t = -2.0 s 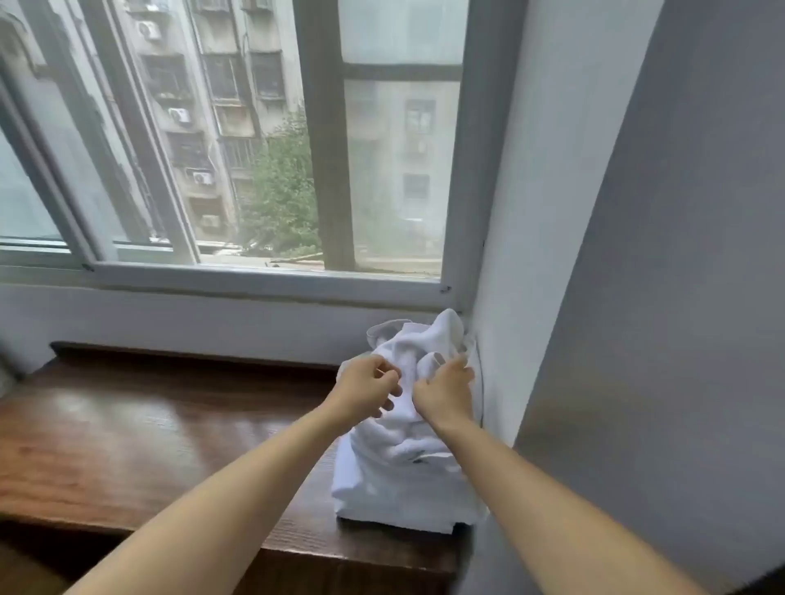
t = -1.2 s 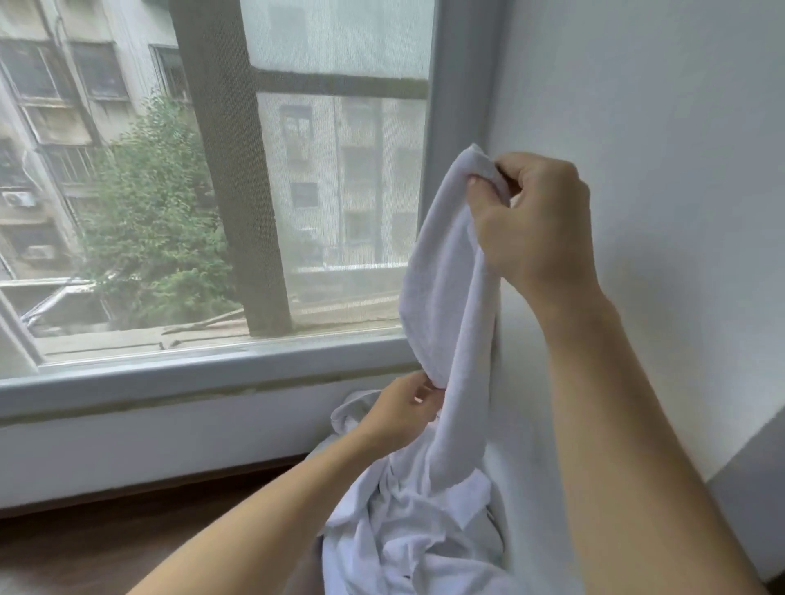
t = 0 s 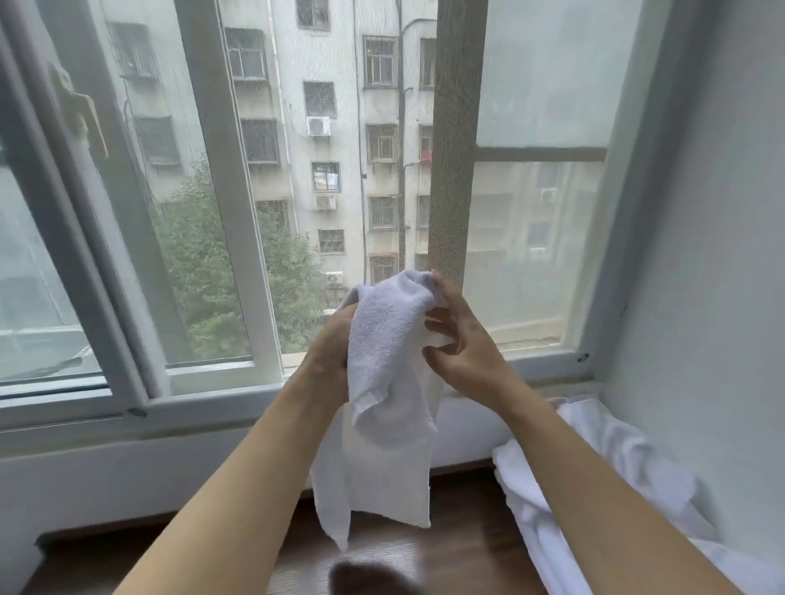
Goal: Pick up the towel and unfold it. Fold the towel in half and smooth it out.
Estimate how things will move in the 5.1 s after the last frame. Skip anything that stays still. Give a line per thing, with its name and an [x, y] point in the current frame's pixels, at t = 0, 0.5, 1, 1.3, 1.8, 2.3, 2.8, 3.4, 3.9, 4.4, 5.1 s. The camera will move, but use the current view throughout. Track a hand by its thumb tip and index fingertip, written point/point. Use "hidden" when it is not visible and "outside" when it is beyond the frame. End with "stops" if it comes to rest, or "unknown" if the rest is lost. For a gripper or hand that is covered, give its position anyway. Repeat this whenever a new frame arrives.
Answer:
white towel: [383, 399] [374, 418] [374, 419] [371, 433] [356, 422] [361, 400] [335, 409] [347, 359] [348, 488] outside outside
left hand: [388, 322]/[379, 302] [345, 334]/[365, 337] [338, 339]/[342, 351] [304, 347]/[291, 339] [292, 361]/[311, 307] [248, 279]/[272, 304] [239, 270]/[266, 310] [233, 257]/[247, 271] [191, 432]/[191, 471] [299, 517]/[285, 549] [302, 551]/[301, 562]
right hand: [427, 349]/[429, 275] [456, 322]/[455, 334] [456, 343]/[427, 323] [456, 332]/[450, 308] [451, 329]/[412, 283] [450, 327]/[406, 279] [418, 283]/[417, 302] [454, 216]/[443, 224] [476, 382]/[465, 404] [445, 511]/[465, 527] [427, 533]/[440, 543]

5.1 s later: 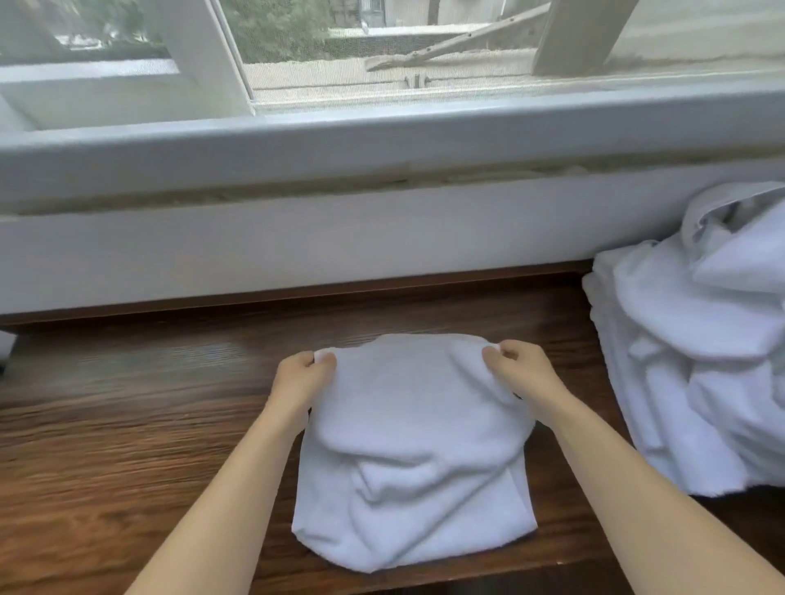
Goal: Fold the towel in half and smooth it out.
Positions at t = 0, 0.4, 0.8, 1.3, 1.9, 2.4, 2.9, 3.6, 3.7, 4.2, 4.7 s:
white towel: [415, 448] [412, 444] [411, 441] [417, 436] [450, 319] [496, 326] [481, 297] [497, 359] [506, 409] [454, 392] [390, 359]
left hand: [326, 358]/[325, 372] [326, 344]/[337, 351] [322, 351]/[300, 369] [318, 353]/[313, 343] [237, 280]/[238, 276] [36, 122]/outside [56, 154]/[21, 142] [406, 163]/[418, 165] [655, 268]/[560, 171] [520, 249]/[514, 246] [415, 221]/[402, 215]
right hand: [487, 352]/[506, 368] [486, 340]/[491, 357] [496, 338]/[491, 345] [516, 341]/[513, 341] [656, 245]/[655, 241] outside outside [692, 165]/[761, 67] [630, 201]/[712, 65] [558, 354]/[560, 376] [486, 374]/[480, 396]

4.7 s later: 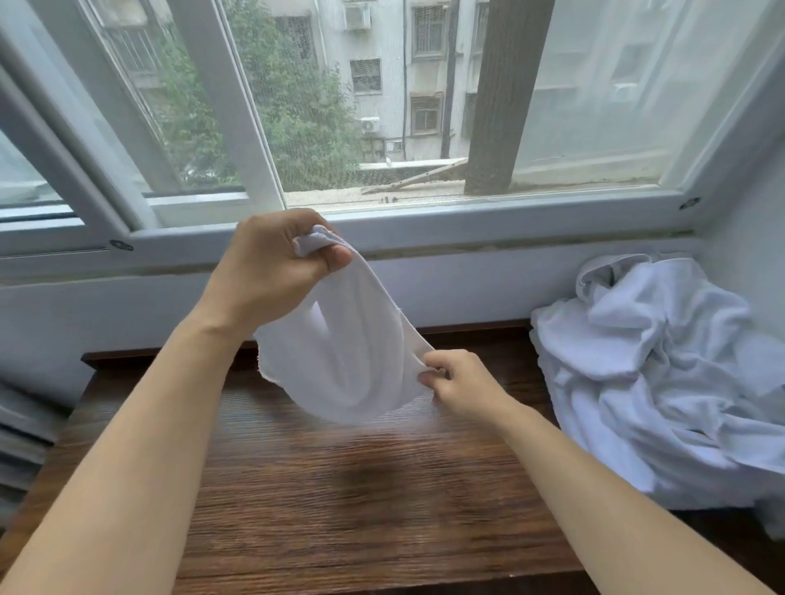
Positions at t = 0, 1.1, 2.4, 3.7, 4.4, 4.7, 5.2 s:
white towel: [346, 341] [359, 389] [376, 340] [394, 332] [358, 339] [336, 286] [351, 316]
left hand: [345, 252]/[340, 250] [372, 290]/[362, 290] [306, 291]/[306, 311] [379, 292]/[361, 247] [307, 266]/[298, 272] [210, 245]/[202, 254] [233, 252]/[233, 265]
right hand: [425, 377]/[418, 389] [358, 269]/[355, 283] [372, 273]/[377, 279] [371, 271]/[375, 270] [394, 243]/[400, 261] [460, 241]/[454, 241] [448, 236]/[449, 238]

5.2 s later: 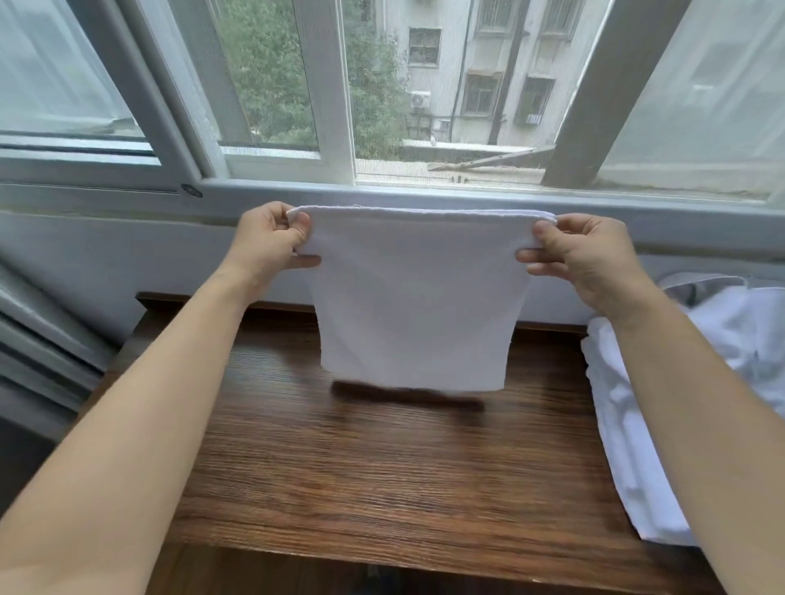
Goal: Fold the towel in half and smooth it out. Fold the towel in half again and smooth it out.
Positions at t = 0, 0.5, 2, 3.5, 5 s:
white towel: [417, 297] [422, 333] [411, 459] [257, 371] [229, 361]
left hand: [308, 213]/[306, 226] [299, 325]/[301, 334] [407, 440]/[401, 407] [180, 323]/[172, 318] [178, 342]/[155, 309]
right hand: [535, 227]/[534, 229] [560, 339]/[553, 337] [414, 439]/[422, 403] [296, 339]/[304, 340] [232, 351]/[243, 322]

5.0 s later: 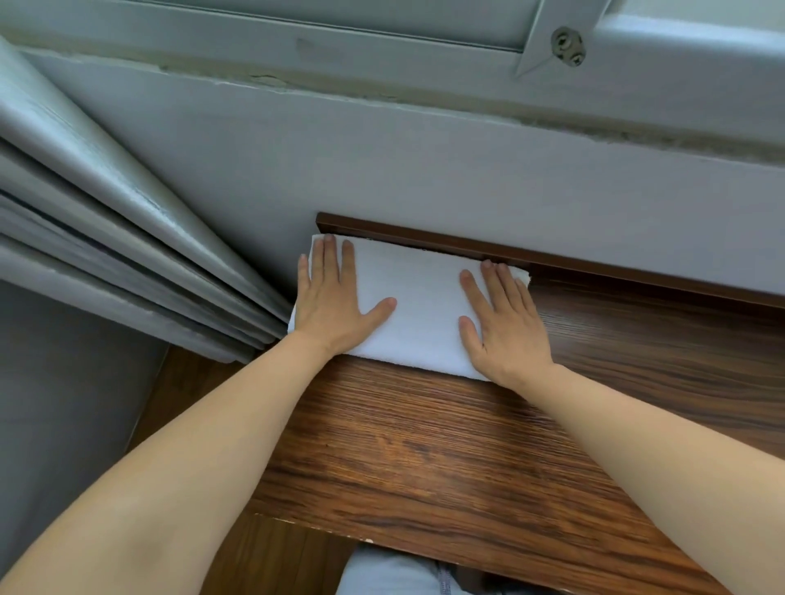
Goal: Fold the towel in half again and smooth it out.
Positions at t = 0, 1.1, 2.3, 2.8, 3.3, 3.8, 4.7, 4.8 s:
white towel: [413, 307] [443, 317] stops
left hand: [390, 296]/[343, 240] outside unknown
right hand: [466, 317]/[471, 272] outside unknown

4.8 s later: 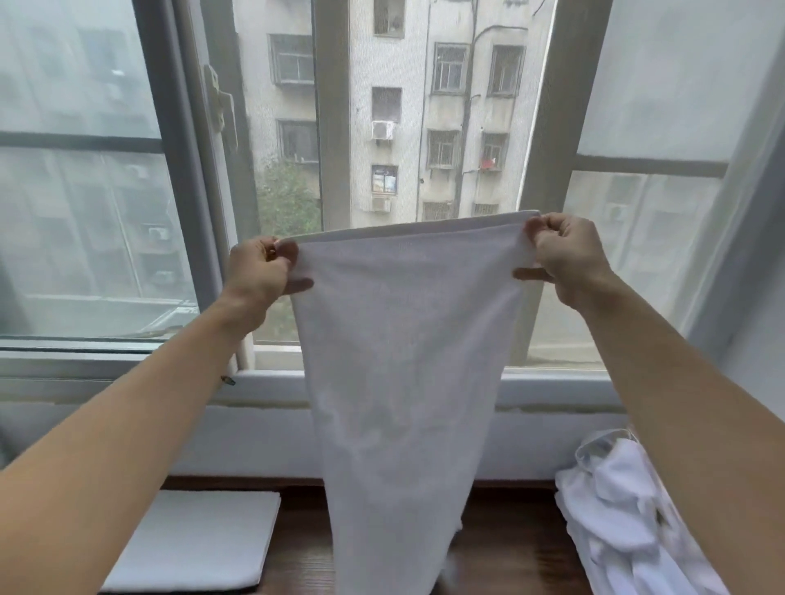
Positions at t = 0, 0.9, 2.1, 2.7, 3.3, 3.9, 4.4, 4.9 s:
white towel: [402, 393] [433, 587] outside outside outside outside outside [370, 443]
left hand: [293, 253]/[301, 257] [278, 443]/[284, 470] [333, 531]/[333, 542] [330, 527]/[337, 542] [326, 518]/[327, 516] [323, 519]/[321, 518] [312, 512]/[314, 505] [264, 397]/[267, 401]
right hand: [530, 215]/[519, 228] [552, 418]/[545, 451] [459, 547]/[468, 569] [464, 567]/[472, 582] [477, 548]/[480, 540] [481, 533]/[482, 530] [486, 520]/[481, 515] [486, 399]/[484, 406]

